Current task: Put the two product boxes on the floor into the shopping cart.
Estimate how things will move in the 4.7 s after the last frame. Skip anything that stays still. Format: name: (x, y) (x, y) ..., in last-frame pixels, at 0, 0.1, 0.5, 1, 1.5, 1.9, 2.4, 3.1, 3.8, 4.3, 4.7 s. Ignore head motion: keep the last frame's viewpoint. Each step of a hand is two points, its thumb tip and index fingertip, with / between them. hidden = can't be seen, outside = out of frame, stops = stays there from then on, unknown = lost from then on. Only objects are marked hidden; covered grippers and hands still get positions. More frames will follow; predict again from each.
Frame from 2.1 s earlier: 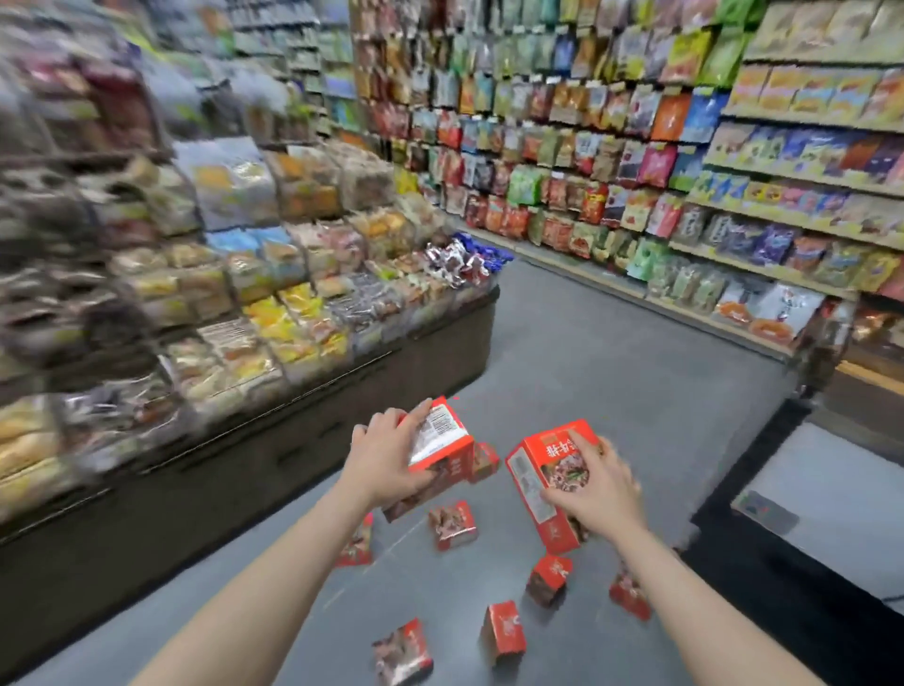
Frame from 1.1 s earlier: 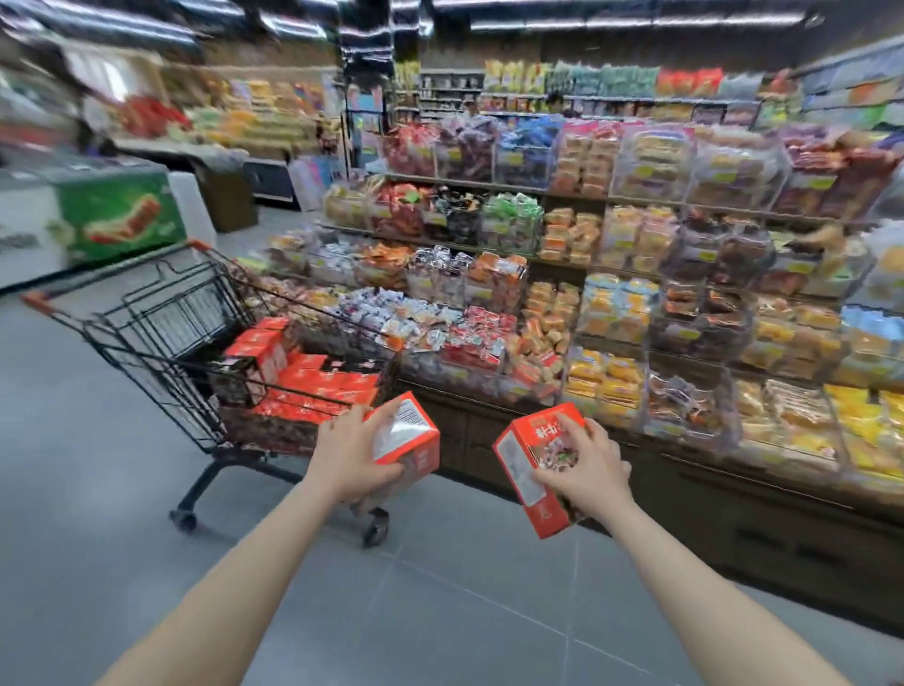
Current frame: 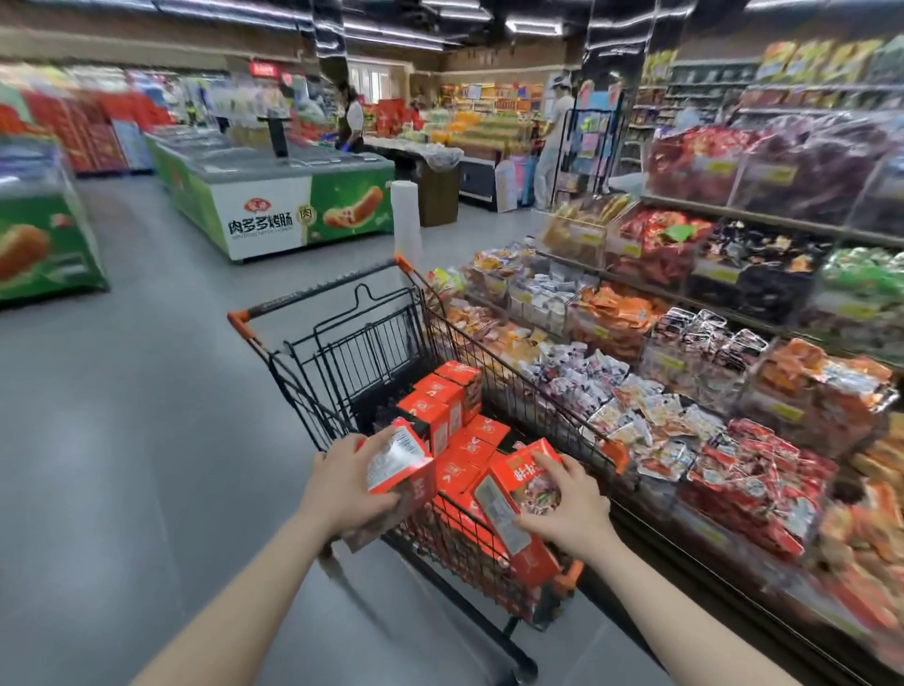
red snack box: (397, 478) (388, 450) (385, 382) (420, 374) (415, 369) (415, 369) (415, 369) (415, 369) (416, 361) (446, 361) (477, 339)
red snack box: (524, 509) (507, 484) (473, 419) (489, 388) (482, 355) (496, 348) (506, 337) (499, 362) (479, 386) (488, 377) (488, 377)
left hand: (397, 492)/(395, 425) (387, 459)/(386, 399) (386, 389)/(389, 348) (420, 378)/(425, 349) (468, 337)/(474, 337) (490, 333)/(501, 328) (494, 334)/(503, 323) (482, 369)/(507, 343) (411, 378)/(418, 357) (427, 378)/(448, 350) (455, 350)/(475, 319)
right hand: (513, 517)/(532, 450) (494, 487)/(518, 431) (461, 421)/(496, 385) (478, 388)/(510, 364) (469, 359)/(505, 340) (487, 346)/(532, 335) (499, 336)/(543, 321) (494, 368)/(525, 342) (474, 397)/(494, 386) (461, 388)/(472, 354) (485, 371)/(514, 344)

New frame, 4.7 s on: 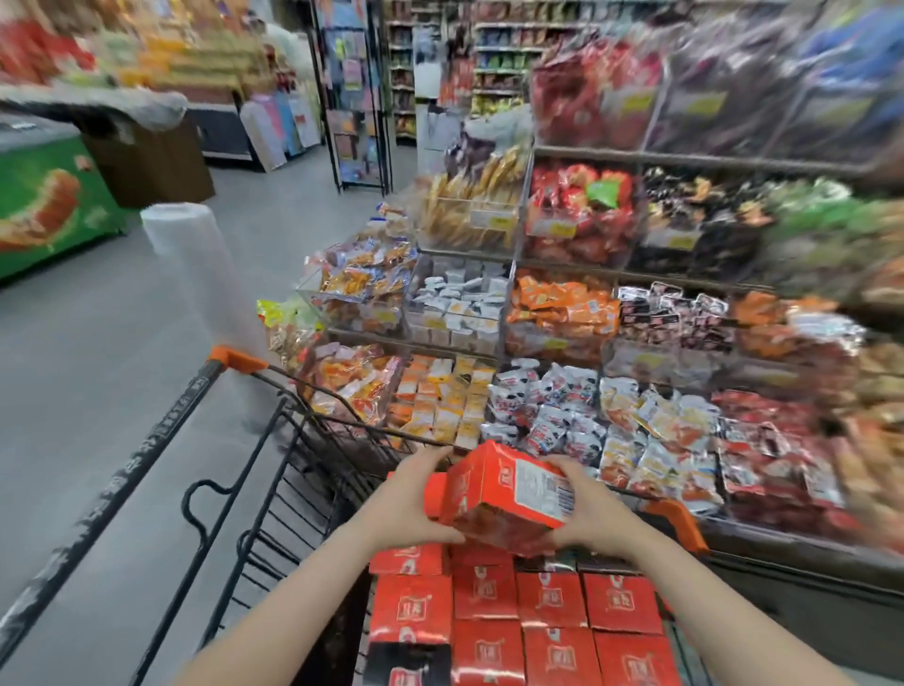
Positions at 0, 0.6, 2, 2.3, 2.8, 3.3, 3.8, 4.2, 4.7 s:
red snack box: (504, 498) (526, 548) (483, 566) hidden hidden hidden hidden hidden hidden
left hand: (472, 534)/(454, 439) (513, 582)/(504, 501) (523, 509)/(521, 460) (736, 600)/(734, 539) unknown
right hand: (535, 541)/(538, 457) (542, 582)/(539, 493) (599, 556)/(612, 500) outside unknown

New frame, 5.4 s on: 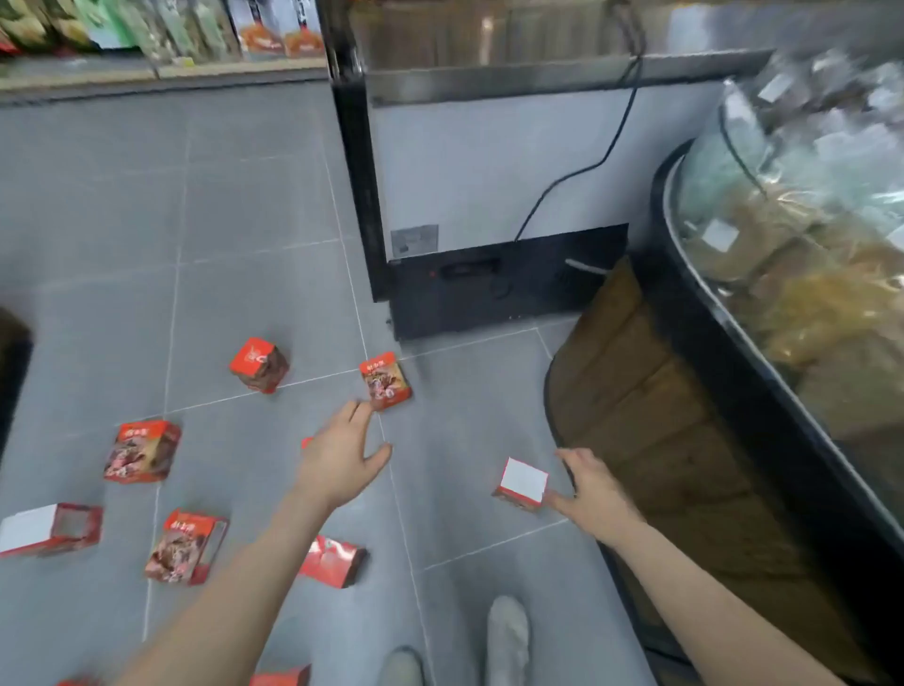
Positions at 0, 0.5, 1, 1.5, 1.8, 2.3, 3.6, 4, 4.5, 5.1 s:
red snack box: (332, 562) (332, 562) (327, 553) (331, 554) (297, 528) (69, 457) hidden hidden hidden hidden
red snack box with white end: (521, 484) (512, 480) (477, 490) (410, 500) (390, 471) (259, 385) hidden hidden hidden hidden
left hand: (390, 442)/(377, 409) (435, 493)/(425, 474) (373, 545)/(343, 519) (351, 568)/(320, 527) (316, 542)/(276, 496) (39, 503)/outside unknown
right hand: (538, 496)/(556, 455) (507, 497)/(520, 457) (476, 506)/(481, 464) (415, 518)/(412, 475) (386, 492)/(387, 443) (258, 413)/(195, 307) unknown

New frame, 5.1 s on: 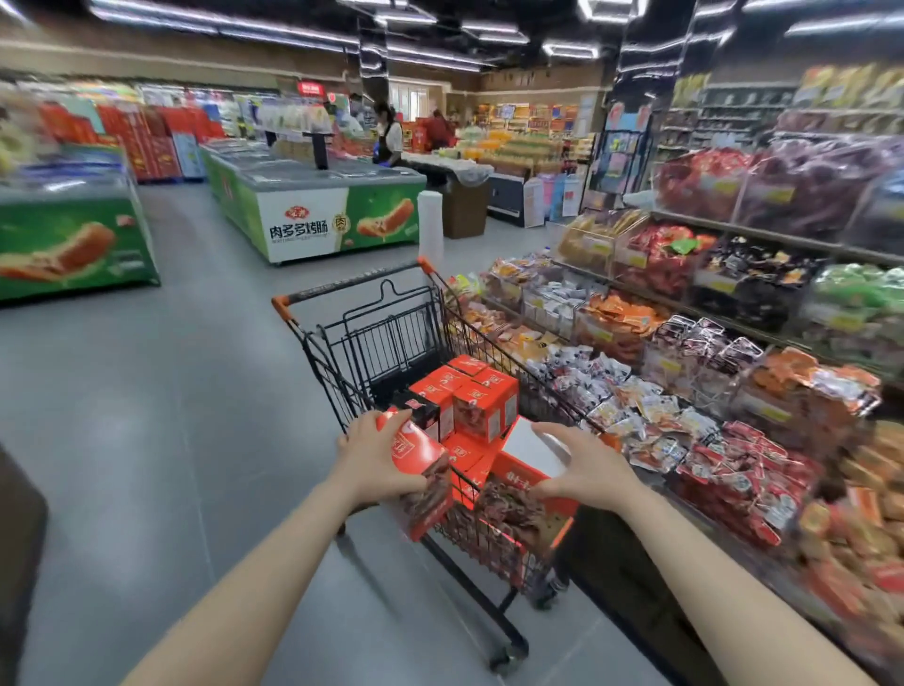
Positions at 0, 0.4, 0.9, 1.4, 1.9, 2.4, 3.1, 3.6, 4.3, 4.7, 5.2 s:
red snack box: (418, 474) (436, 389) (459, 405) (466, 418) (463, 417) (463, 417) (463, 417) (463, 417) (463, 417) (463, 417) hidden
red snack box with white end: (533, 485) (517, 412) (531, 406) (534, 401) (525, 366) (494, 337) (484, 347) (476, 360) (432, 424) (440, 421) hidden
left hand: (424, 480)/(409, 410) (435, 391)/(440, 349) (468, 411)/(463, 379) (482, 425)/(463, 399) (499, 371)/(503, 362) (473, 348)/(501, 334) (477, 344)/(511, 323) (469, 363)/(502, 342) (409, 419)/(435, 400) (441, 401)/(458, 393) (566, 441)/(586, 435)
right hand: (530, 489)/(528, 422) (512, 417)/(537, 375) (526, 411)/(546, 385) (532, 411)/(547, 388) (526, 375)/(549, 353) (491, 335)/(525, 313) (481, 359)/(526, 339) (475, 367)/(517, 345) (429, 443)/(455, 420) (443, 436)/(478, 411) (566, 489)/(604, 474)

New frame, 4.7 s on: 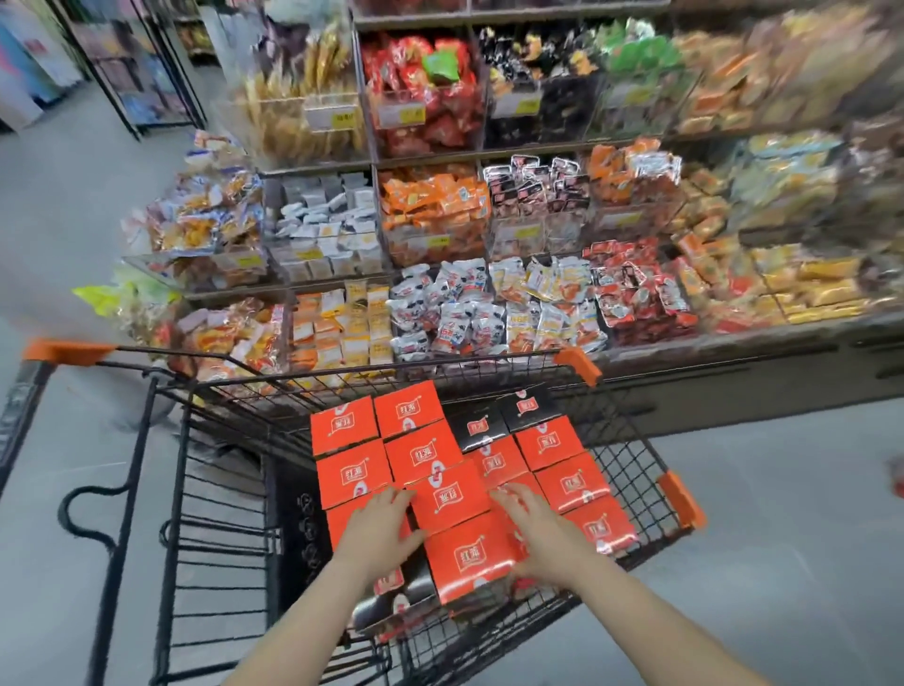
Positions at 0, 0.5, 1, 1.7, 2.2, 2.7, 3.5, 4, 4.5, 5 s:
left hand: (427, 527)/(415, 485) (709, 433)/(697, 400) outside outside outside outside outside outside outside outside
right hand: (505, 569)/(492, 484) (799, 491)/(796, 433) outside outside outside outside outside outside outside outside

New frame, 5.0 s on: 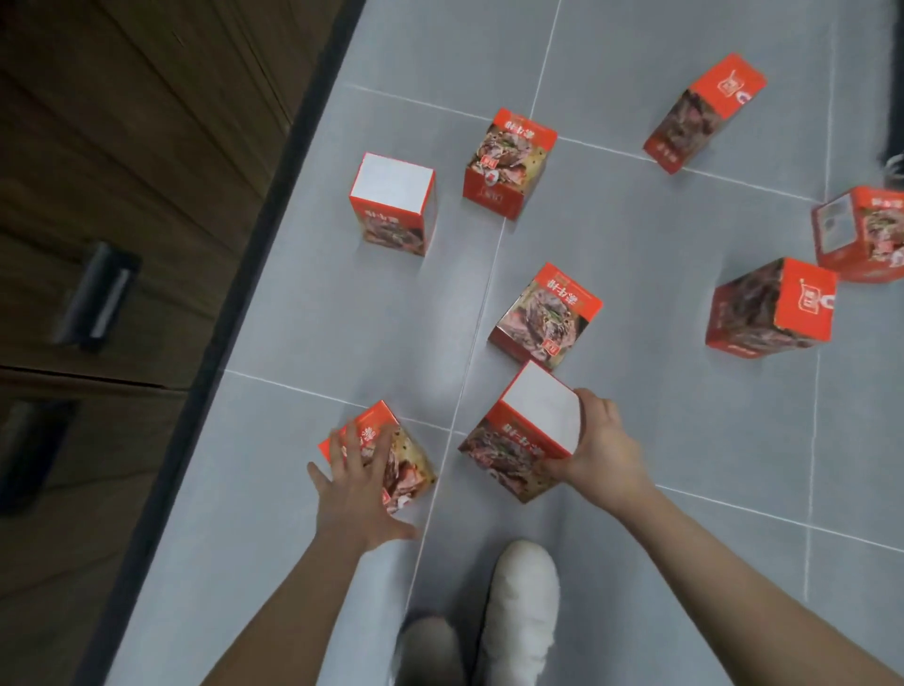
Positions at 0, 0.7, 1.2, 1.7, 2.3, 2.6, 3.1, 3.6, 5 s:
red snack box with white end: (523, 430) (524, 408) hidden hidden hidden hidden hidden hidden hidden
red snack box: (381, 457) (283, 447) hidden hidden hidden hidden hidden hidden hidden
left hand: (423, 531)/(380, 419) (330, 510)/(167, 324) unknown
right hand: (540, 462)/(568, 393) (550, 464)/(580, 318) unknown

